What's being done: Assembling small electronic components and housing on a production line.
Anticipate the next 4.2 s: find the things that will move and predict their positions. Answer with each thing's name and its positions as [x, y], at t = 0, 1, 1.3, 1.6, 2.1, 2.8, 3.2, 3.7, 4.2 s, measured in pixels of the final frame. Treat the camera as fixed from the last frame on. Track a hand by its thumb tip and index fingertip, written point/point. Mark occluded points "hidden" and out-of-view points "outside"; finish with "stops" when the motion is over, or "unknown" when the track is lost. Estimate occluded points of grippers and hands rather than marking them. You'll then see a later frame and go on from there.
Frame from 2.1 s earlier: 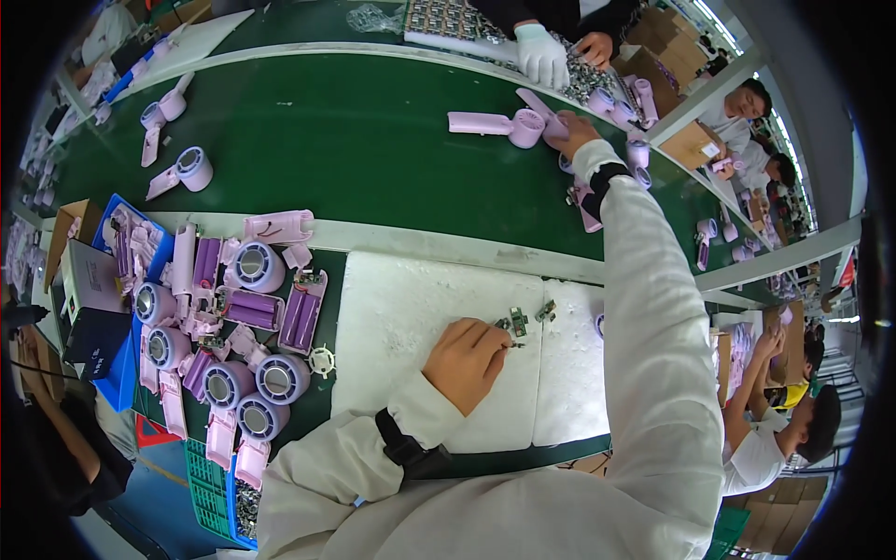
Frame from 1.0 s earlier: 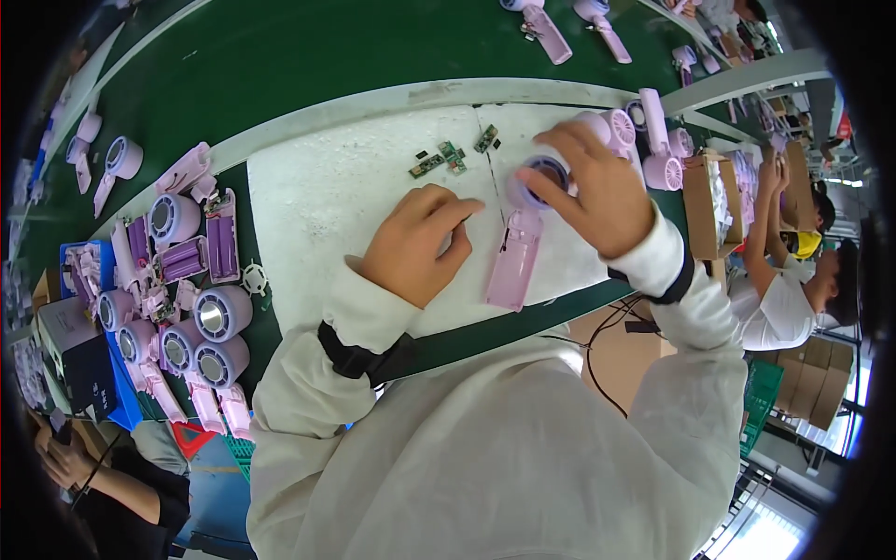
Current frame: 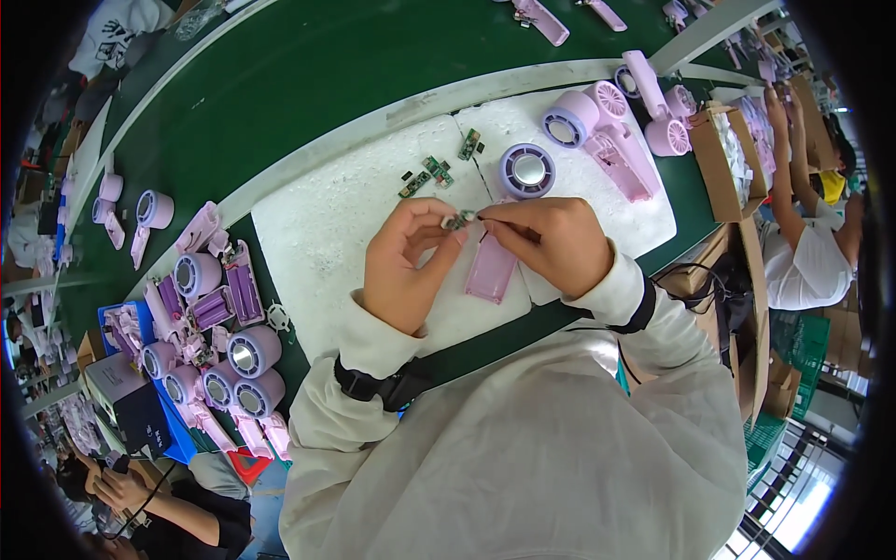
pink handheld fan housing: [512, 207] [512, 208] [516, 215] [515, 227] [503, 216] [502, 210] stops
small green circuit board: [458, 221] [482, 226] [494, 238] [499, 250] [480, 228] [474, 222] [470, 230] [474, 223] [481, 226]
left hand: [463, 242]/[460, 204] [469, 240]/[474, 214] [471, 249]/[483, 222] [477, 268]/[494, 246] [467, 249]/[478, 222] [459, 240]/[466, 217] [466, 239]/[472, 216] [465, 236]/[473, 209] [464, 244]/[474, 210]
right hand: [498, 229]/[490, 213] [502, 240]/[497, 225] [510, 248]/[507, 233] [511, 264]/[509, 246] [508, 259]/[506, 241] [491, 259]/[484, 240] [498, 256]/[494, 237] [504, 224]/[503, 208] [501, 234]/[497, 221]

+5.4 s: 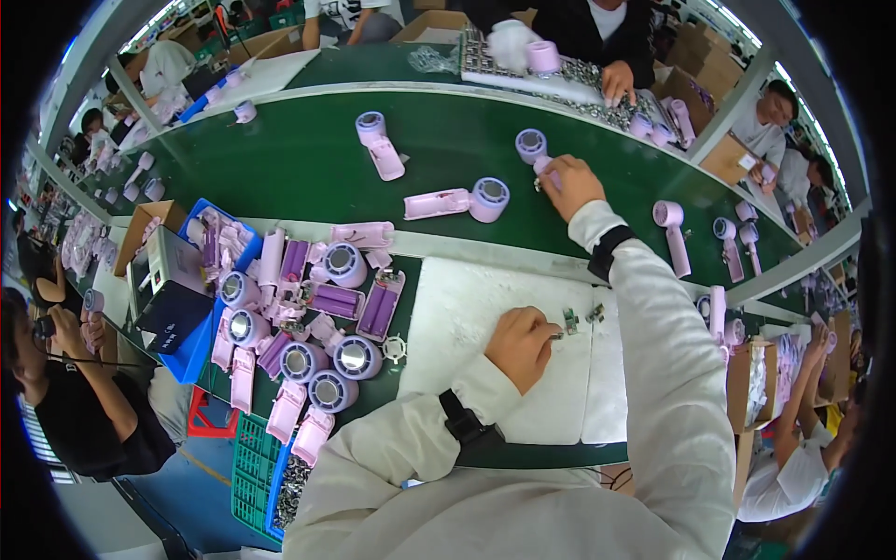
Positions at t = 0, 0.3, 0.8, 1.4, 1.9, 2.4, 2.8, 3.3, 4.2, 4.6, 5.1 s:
pink handheld fan housing: [539, 158] [558, 174] stops
pink handheld fan housing: [462, 202] [480, 205] [644, 365] [632, 387] [614, 381] [618, 379] [616, 384] [612, 384] [614, 390] [609, 397] [613, 384]
small green circuit board: [538, 185] [562, 194] [625, 222] stops
small green circuit board: [556, 333] [556, 335] [559, 348] [580, 438] [572, 437] [577, 438] [582, 399] [578, 381] [583, 383] [580, 401] [583, 388]
left hand: [543, 343]/[556, 331] [548, 348]/[560, 331] [562, 364]/[568, 347] [564, 445]/[585, 436] [565, 450]/[580, 441] [566, 450]/[580, 438] [573, 413]/[584, 393] [573, 394]/[584, 373] [569, 388]/[585, 371] [566, 401]/[582, 390] [569, 390]/[583, 377]
right hand: [537, 179]/[546, 170] [497, 214]/[509, 186] [667, 384]/[661, 338] [598, 415]/[601, 389] [590, 422]/[582, 403] [591, 406]/[591, 389] [585, 399]/[587, 386] [582, 401]/[584, 385] [593, 396]/[594, 386] [589, 407]/[591, 398] [592, 402]/[598, 390]

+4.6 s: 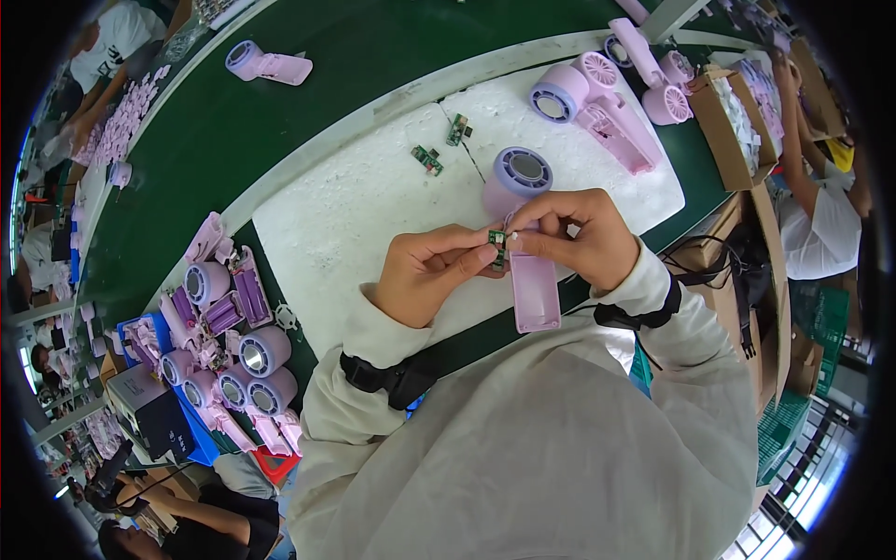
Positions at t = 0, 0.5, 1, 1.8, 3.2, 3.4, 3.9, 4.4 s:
pink handheld fan housing: [526, 227] [523, 207] [525, 205] [513, 212] [377, 33] stops
pink handheld fan housing: [588, 115] [588, 115] [588, 115] [588, 115] hidden [598, 112] [591, 133] [557, 182]
small green circuit board: [497, 246] [492, 228] [496, 220] [482, 219] [364, 51] stops
small green circuit board: [427, 160] [427, 160] [427, 160] [427, 160] [418, 169] [432, 168] [475, 165] [531, 234]
left hand: [483, 254]/[497, 229] [481, 237]/[491, 211] [489, 234]/[496, 211] [467, 234]/[473, 205] [424, 183]/[417, 163] [440, 174]/[437, 156] [481, 174]/[478, 164] [527, 243]/[538, 229]
right hand: [518, 245]/[515, 232] [519, 236]/[515, 219] [527, 217]/[520, 204] [515, 220]/[506, 208] [410, 43]/[397, 32] [584, 114]/[535, 58] [586, 124]/[562, 68] [580, 186]/[578, 135]

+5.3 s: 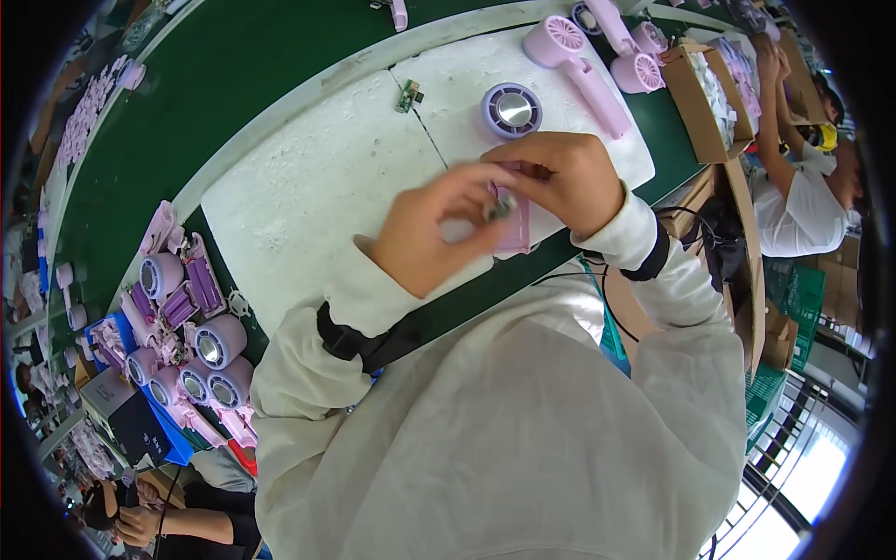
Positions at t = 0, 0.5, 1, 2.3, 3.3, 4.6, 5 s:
small green circuit board: [500, 207] [467, 167] [472, 167] [470, 178] [463, 175] stops
left hand: [505, 230]/[509, 207] [464, 179]/[465, 152] [463, 179]/[470, 153] [459, 189]/[466, 165] [453, 177]/[457, 156] [459, 168]/[465, 148] [461, 170]/[465, 149]
right hand: [507, 174]/[495, 159] [497, 181]/[488, 168] [500, 173]/[495, 164] [515, 209]/[484, 196] [511, 205]/[488, 194] [496, 180]/[491, 165] [494, 179]/[493, 163]

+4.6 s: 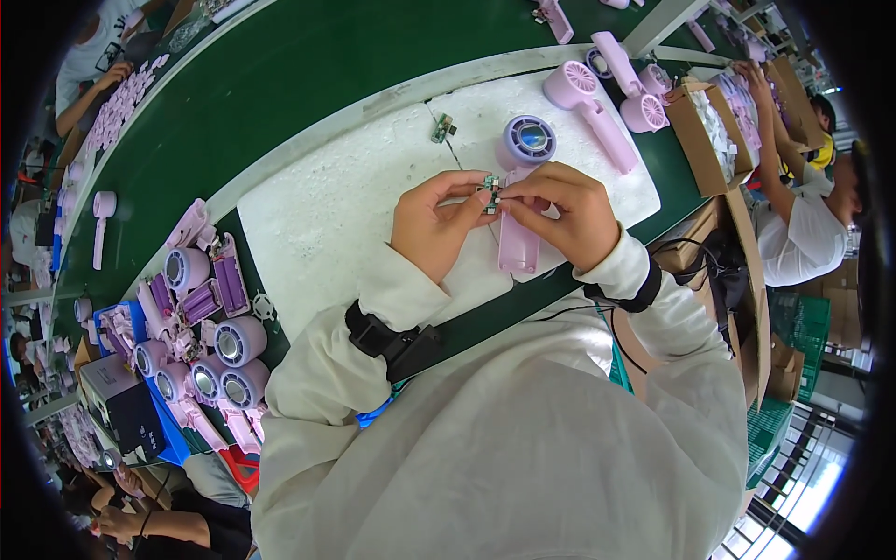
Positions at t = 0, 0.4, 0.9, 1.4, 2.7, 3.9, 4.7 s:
pink handheld fan housing: [522, 182] [523, 183] [522, 183] [523, 184] [524, 179] outside outside
pink handheld fan housing: [588, 109] [588, 109] [588, 109] [588, 109] [588, 109] [577, 127] [565, 188]
small green circuit board: [491, 193] [492, 194] [487, 191] [492, 191] [524, 164] outside outside
small green circuit board: [444, 129] [444, 129] [444, 129] [444, 129] [444, 129] [520, 172] [545, 250]
left hand: [484, 196]/[489, 178] [486, 197]/[489, 179] [483, 197]/[486, 178] [485, 200]/[491, 179] [492, 201]/[504, 168] [506, 172]/[515, 156] [542, 264]/[549, 248]
right hand: [516, 207]/[513, 194] [515, 207]/[514, 192] [514, 210]/[511, 195] [520, 191]/[521, 180] [517, 196]/[518, 186] [571, 109]/[570, 77] [598, 188]/[583, 130]

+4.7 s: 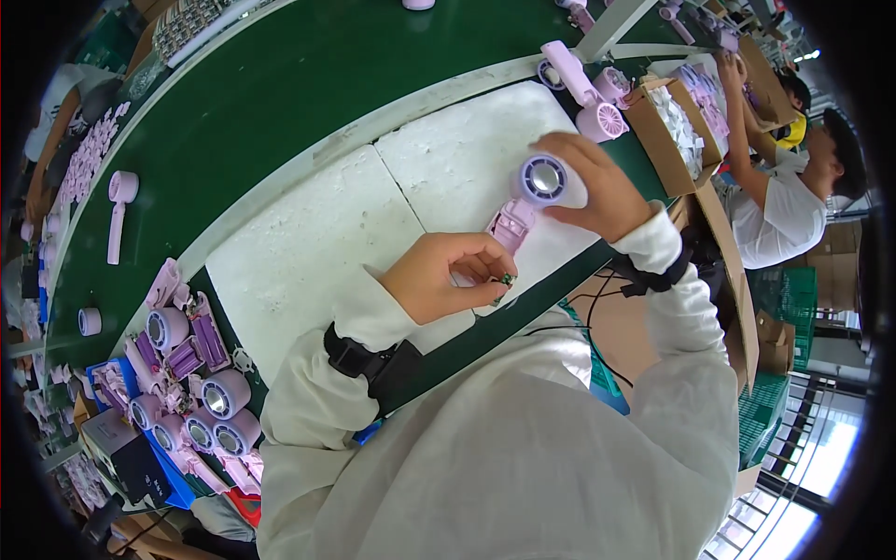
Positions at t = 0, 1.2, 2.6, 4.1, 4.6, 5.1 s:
pink handheld fan housing: [524, 210] [495, 202] [515, 217] [509, 216] [506, 220] [515, 224]
small green circuit board: [501, 284] [447, 202] [476, 210] [476, 208] [480, 206] [493, 213]
left hand: [502, 295]/[508, 278] [445, 206]/[444, 183] [462, 221]/[470, 196] [471, 212]/[475, 190] [474, 217]/[476, 193] [476, 228]/[484, 201]
right hand: [557, 207]/[536, 151] [479, 216]/[480, 207] [502, 223]/[498, 209] [512, 228]/[501, 206] [507, 213]/[501, 197] [519, 213]/[510, 187]

